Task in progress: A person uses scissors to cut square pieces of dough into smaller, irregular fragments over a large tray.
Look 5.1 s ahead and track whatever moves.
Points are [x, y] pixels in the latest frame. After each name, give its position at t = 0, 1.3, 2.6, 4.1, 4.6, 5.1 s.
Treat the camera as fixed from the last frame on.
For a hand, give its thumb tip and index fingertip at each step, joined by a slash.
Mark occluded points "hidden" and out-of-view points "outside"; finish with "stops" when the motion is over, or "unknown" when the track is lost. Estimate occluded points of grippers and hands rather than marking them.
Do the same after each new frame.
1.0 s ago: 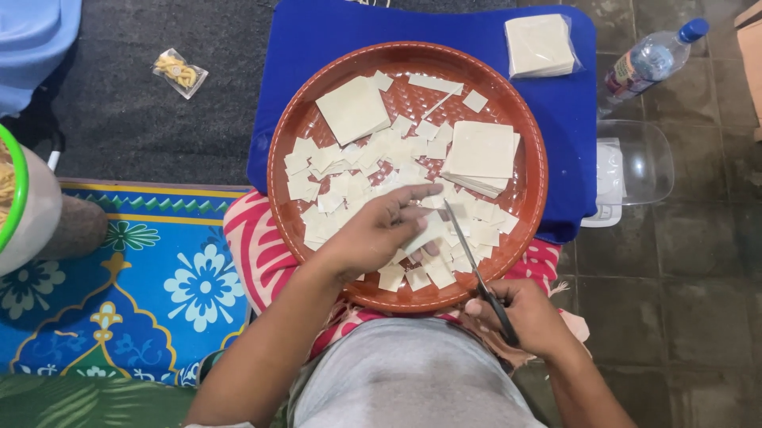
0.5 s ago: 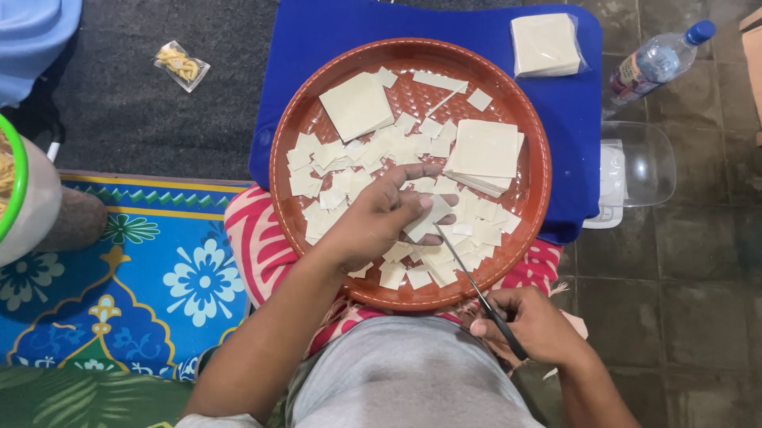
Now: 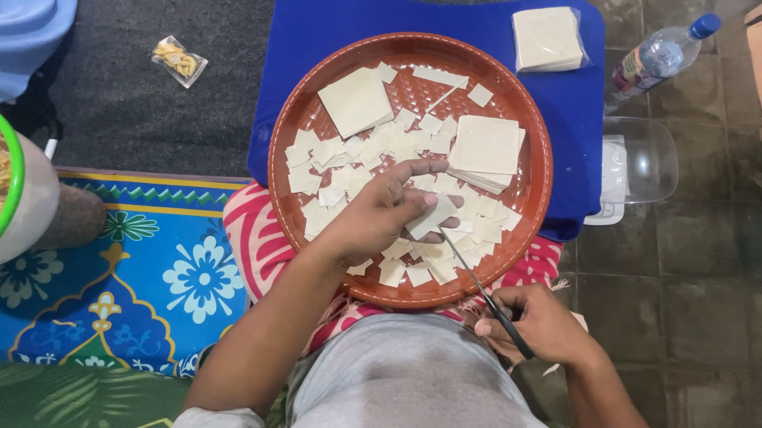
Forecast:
black-handled scissors: [485, 296] [481, 289] [473, 265] [514, 254] [608, 261] [574, 271]
small rectangular dough piece: [432, 216] [439, 222] [453, 185] [403, 197] hidden hidden
left hand: [432, 201]/[445, 165] [444, 209]/[453, 176] [441, 197]/[461, 187] [409, 207]/[411, 198] [358, 216]/[367, 193] [379, 223]/[373, 192]
right hand: [477, 328]/[499, 335] [469, 318]/[491, 324] [454, 294]/[461, 302] [489, 279]/[483, 280] [573, 260]/[555, 260] [536, 268]/[528, 270]

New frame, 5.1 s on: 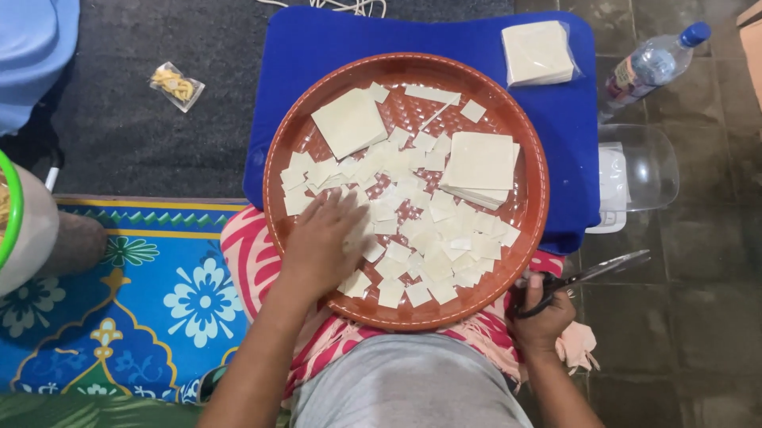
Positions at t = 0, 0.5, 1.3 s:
black-handled scissors: [573, 279] [562, 271] [555, 274]
left hand: [372, 239]/[365, 208] [393, 233]/[381, 189] [445, 279]/[455, 235]
right hand: [534, 278]/[527, 280] [524, 271]/[523, 274] [520, 272]/[521, 274]

